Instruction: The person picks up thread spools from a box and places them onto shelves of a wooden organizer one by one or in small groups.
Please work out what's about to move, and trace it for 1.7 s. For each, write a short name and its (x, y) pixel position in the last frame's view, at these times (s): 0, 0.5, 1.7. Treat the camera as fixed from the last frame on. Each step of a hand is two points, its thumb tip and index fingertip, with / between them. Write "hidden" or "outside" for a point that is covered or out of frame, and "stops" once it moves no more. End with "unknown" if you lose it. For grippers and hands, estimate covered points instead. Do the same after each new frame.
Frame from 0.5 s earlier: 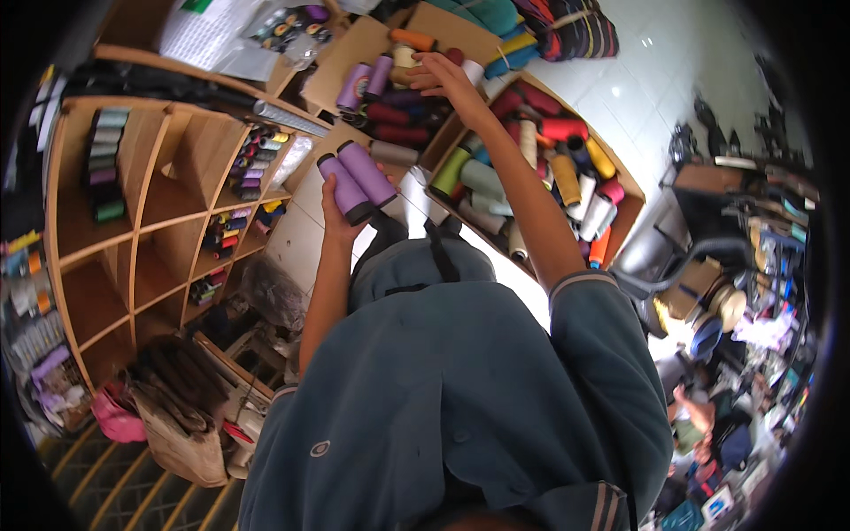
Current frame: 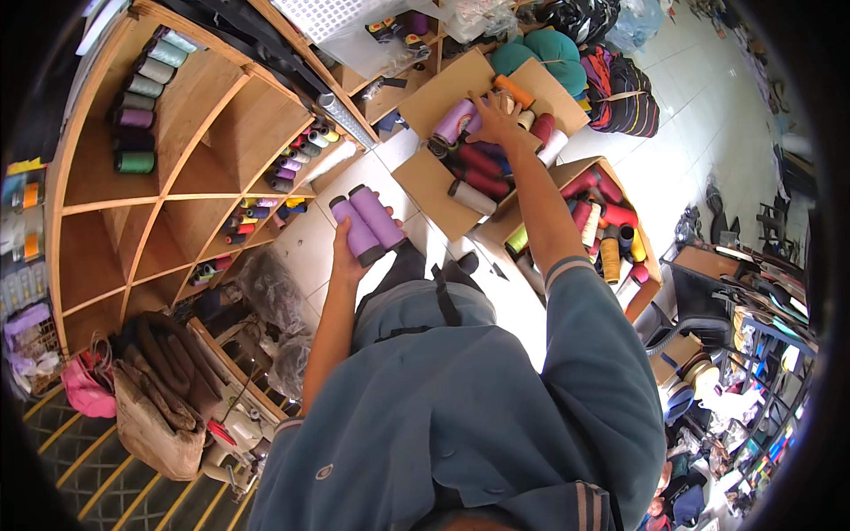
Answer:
pair of purple thread spools: (367, 224) (334, 213) (238, 210)
light purple thread spool: (474, 121) (484, 121) (182, 105)
left hand: (343, 219)/(376, 196) (313, 205)/(348, 186) (217, 219)/(240, 188)
right hand: (470, 140)/(470, 92) (489, 142)/(481, 92) (179, 104)/(182, 94)

